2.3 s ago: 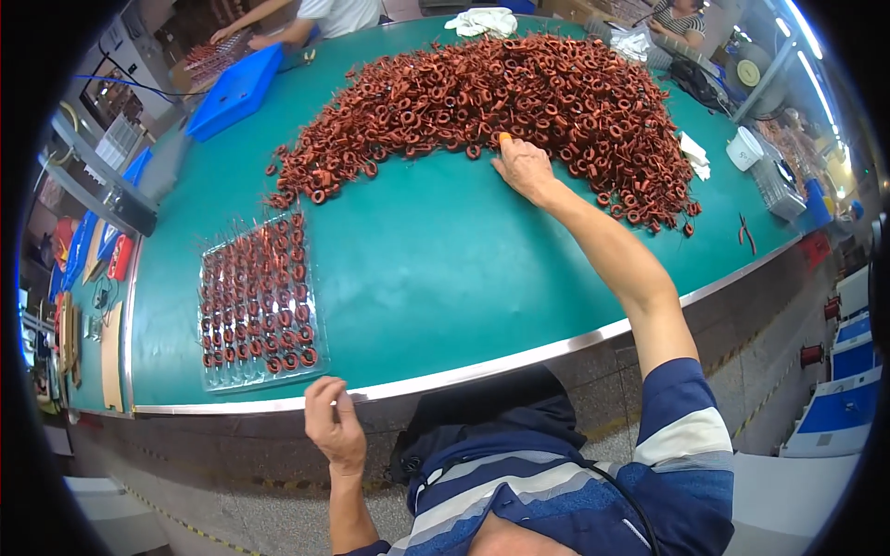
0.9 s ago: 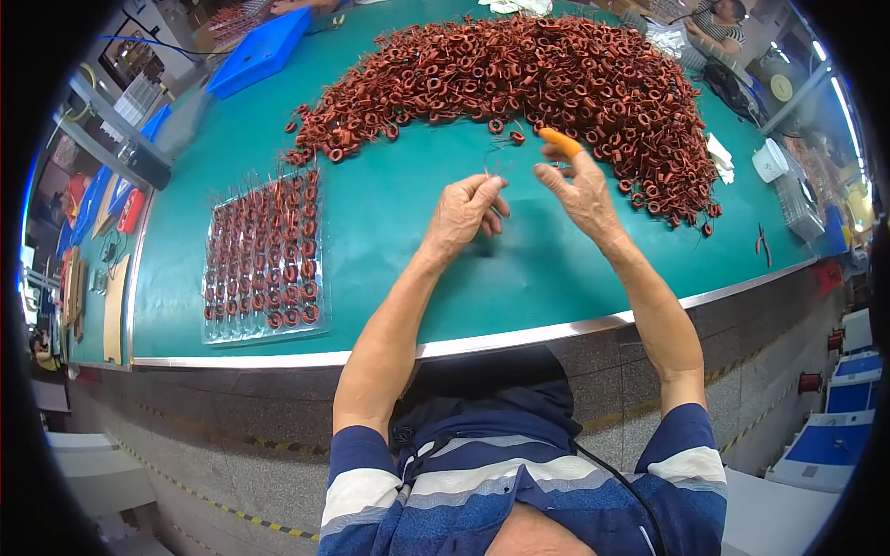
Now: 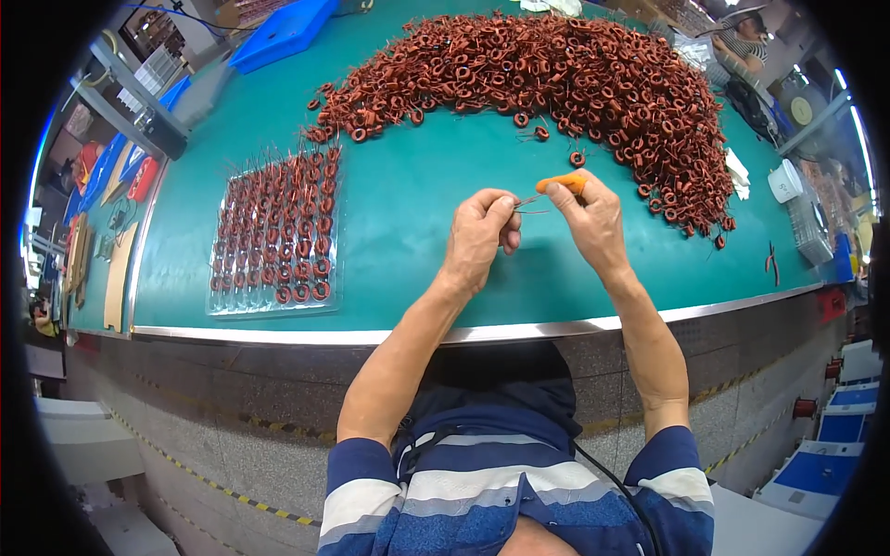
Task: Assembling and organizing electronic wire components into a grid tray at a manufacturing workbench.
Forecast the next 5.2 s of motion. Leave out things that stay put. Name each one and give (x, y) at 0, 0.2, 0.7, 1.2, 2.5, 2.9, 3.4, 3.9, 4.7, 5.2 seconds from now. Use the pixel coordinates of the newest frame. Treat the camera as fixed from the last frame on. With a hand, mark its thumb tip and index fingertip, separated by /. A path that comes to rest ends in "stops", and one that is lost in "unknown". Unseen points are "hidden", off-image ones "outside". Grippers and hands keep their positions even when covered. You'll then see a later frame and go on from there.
copper wire ring coil: (506, 213) (510, 214) (506, 205) (496, 235) (510, 210) (519, 229) (528, 218) (522, 238) (511, 271) (502, 268)
left hand: (512, 194)/(521, 201) (515, 204)/(523, 200) (509, 212)/(509, 199) (488, 208)/(502, 234) (511, 206)/(505, 193) (514, 246)/(517, 223) (538, 228)/(531, 217) (530, 235)/(536, 235) (514, 279)/(509, 270) (504, 262)/(500, 262)
right hand: (551, 185)/(547, 188) (552, 184)/(540, 192) (546, 200)/(536, 217) (536, 202)/(524, 202) (543, 206)/(524, 217) (532, 216)/(523, 229) (553, 214)/(546, 221) (568, 212)/(539, 213) (544, 263)/(544, 265) (557, 240)/(524, 230)

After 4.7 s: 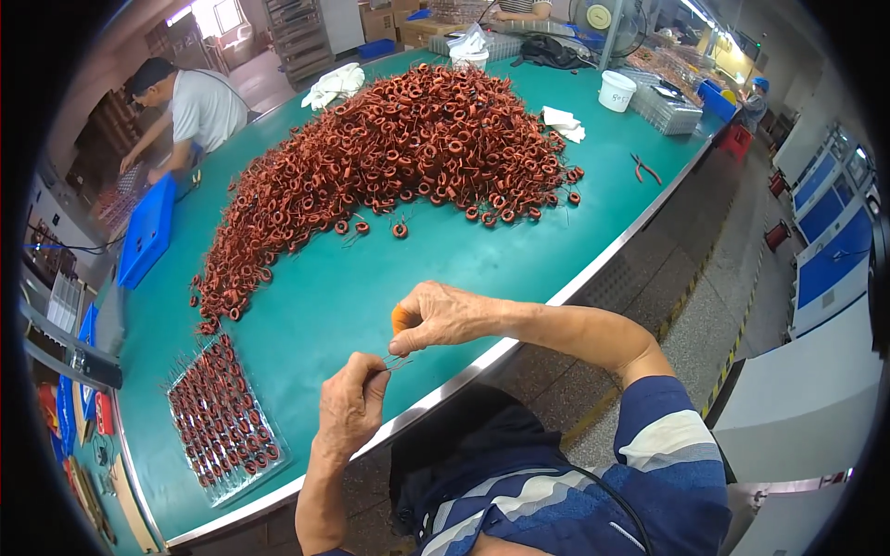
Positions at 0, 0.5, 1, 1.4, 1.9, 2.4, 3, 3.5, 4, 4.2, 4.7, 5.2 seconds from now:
copper wire ring coil: (375, 373) (363, 377) (369, 382) (326, 413) (234, 478) (243, 474) stops
copper wire ring coil: (399, 231) (399, 231) (399, 231) (399, 231) (399, 231) (399, 231) (390, 271) (394, 300) (378, 277) (367, 280) stops
left hand: (388, 373)/(379, 369) (366, 369)/(367, 369) (366, 376)/(369, 375) (333, 415)/(331, 410) (236, 472)/(232, 470) (233, 488)/(227, 484) (335, 365)/(331, 352) (389, 293)/(399, 289) (375, 274)/(386, 264) (365, 276)/(379, 270) (369, 280)/(374, 282) (371, 285)/(370, 275)
right hand: (396, 351)/(407, 346) (387, 332)/(369, 334) (391, 336)/(376, 342) (426, 311)/(408, 299) (434, 329)/(428, 320) (420, 278)/(413, 256) (388, 288)/(385, 260) (405, 265)/(404, 245) (380, 251)/(384, 244) (378, 269)/(382, 262) (379, 259)/(381, 265) (380, 266)/(382, 280)

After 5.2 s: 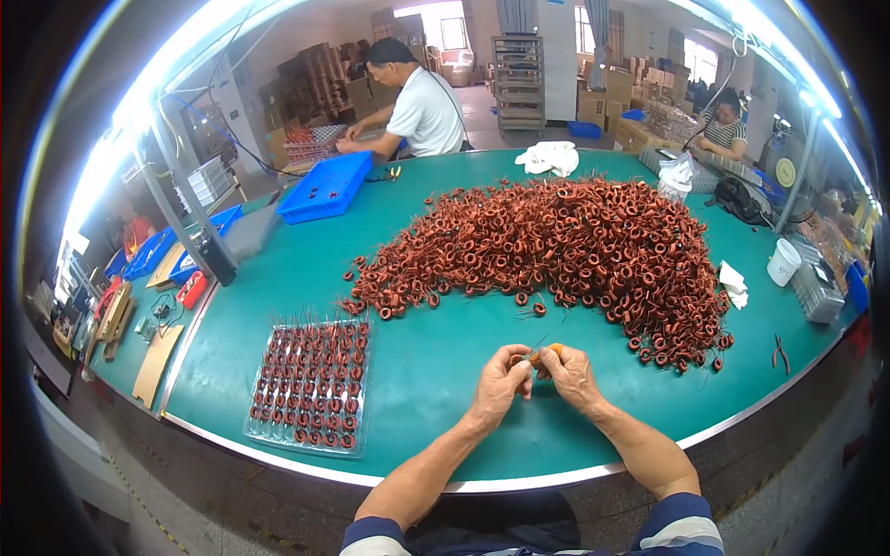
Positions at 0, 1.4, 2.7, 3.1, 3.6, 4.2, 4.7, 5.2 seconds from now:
copper wire ring coil: (526, 361) (530, 370) (523, 370) (512, 366) (518, 370) (528, 376) (269, 421) hidden
left hand: (525, 362)/(527, 353) (528, 371)/(536, 368) (529, 372)/(527, 365) (519, 363)/(520, 360) (522, 365)/(525, 365) (526, 373)/(531, 375) (271, 419)/(271, 417) (285, 399)/(284, 390)
right hand: (540, 350)/(533, 362) (541, 356)/(540, 361) (538, 359)/(539, 369) (536, 352)/(525, 346) (547, 341)/(532, 350) (565, 339)/(552, 336) (558, 333)/(547, 335) (549, 337)/(538, 338)

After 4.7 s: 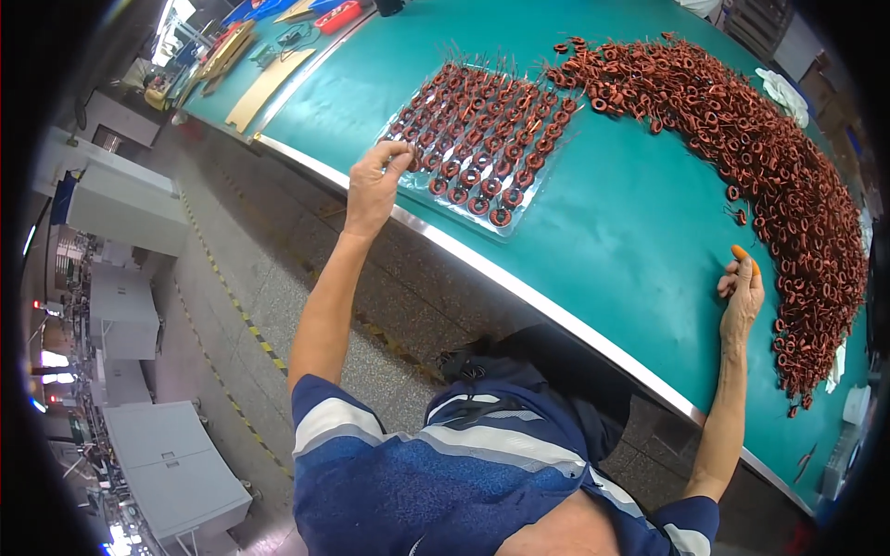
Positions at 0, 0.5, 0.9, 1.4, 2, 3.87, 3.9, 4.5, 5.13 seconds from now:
copper wire ring coil: (740, 217) (740, 217) (734, 213) (728, 210) (729, 243) (726, 247) (728, 248) (727, 253) (715, 247)
left hand: (412, 154)/(412, 152) (450, 136)/(451, 126) (729, 223)/(736, 218) (716, 217)/(718, 212) (739, 240)/(730, 246) (734, 259)/(735, 252) (736, 259)/(736, 255) (731, 251)/(729, 252) (720, 247)/(719, 243)

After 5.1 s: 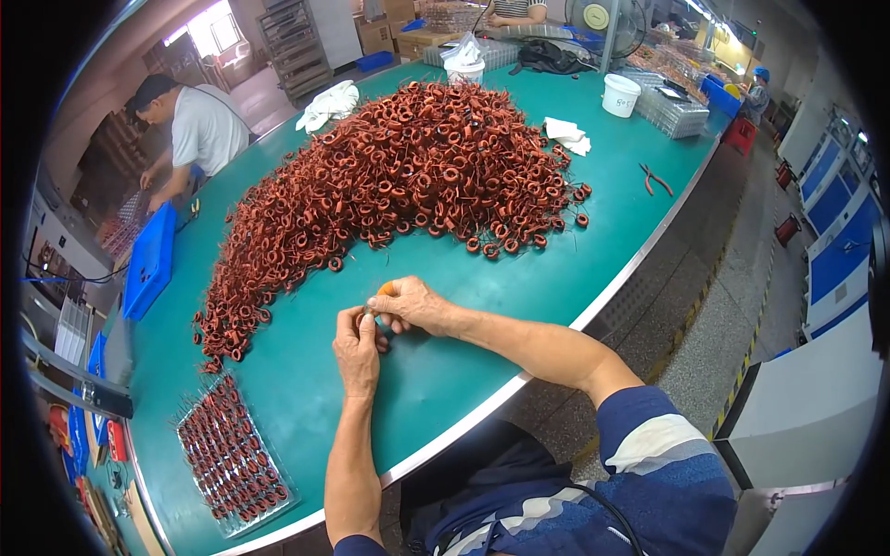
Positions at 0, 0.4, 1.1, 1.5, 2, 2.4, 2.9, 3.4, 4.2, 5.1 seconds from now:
copper wire ring coil: (364, 318) (370, 322) (366, 312) (370, 308) (364, 313) (385, 314) (367, 311) (369, 311) (374, 308) (297, 385)
left hand: (366, 313)/(366, 309) (378, 325)/(371, 314) (369, 310)/(370, 304) (368, 303)/(379, 304) (374, 308)/(373, 300) (395, 315)/(389, 306) (376, 307)/(376, 300) (365, 302)/(373, 300) (365, 302)/(373, 303) (293, 387)/(293, 383)
right hand: (370, 298)/(375, 311) (379, 304)/(384, 311) (377, 294)/(382, 293) (380, 286)/(375, 293) (390, 262)/(388, 255) (388, 298)/(392, 293) (396, 252)/(393, 256) (386, 285)/(388, 280) (393, 272)/(383, 276) (407, 257)/(399, 249)

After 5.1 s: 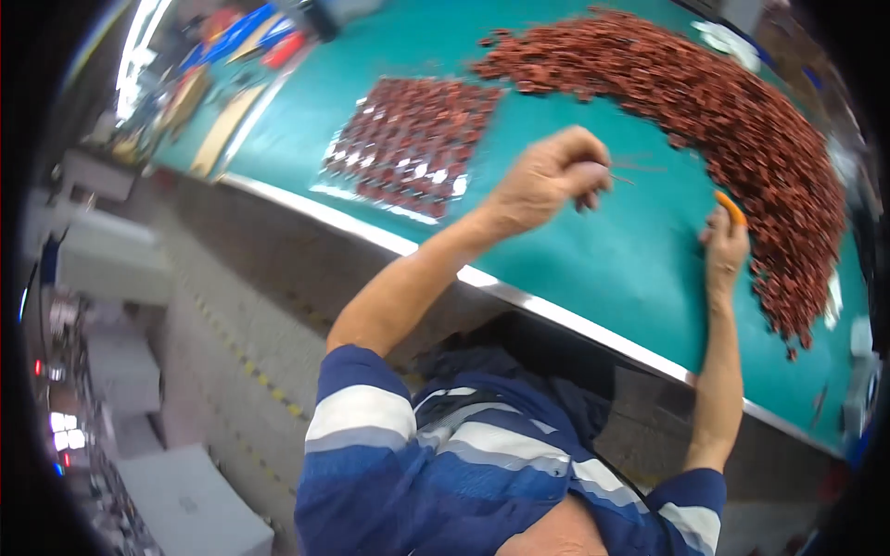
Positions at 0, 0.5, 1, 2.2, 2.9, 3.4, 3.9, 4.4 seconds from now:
copper wire ring coil: (595, 170) (327, 185) hidden hidden hidden hidden hidden hidden
copper wire ring coil: (677, 140) (677, 140) (677, 140) (675, 221) (670, 218) (663, 201) (663, 204) (655, 195)
left hand: (592, 168)/(591, 164) (327, 183)/(327, 181) (419, 123)/(422, 113) (669, 210)/(664, 231) (672, 231)/(672, 217) (662, 205)/(666, 204) (665, 202)/(669, 205) (663, 205)/(663, 193)
right hand: (716, 206)/(714, 194) (710, 204)/(704, 196) (704, 203)/(698, 195) (680, 203)/(673, 191) (681, 205)/(669, 203) (676, 211)/(686, 208) (690, 197)/(675, 197) (683, 200)/(668, 197)

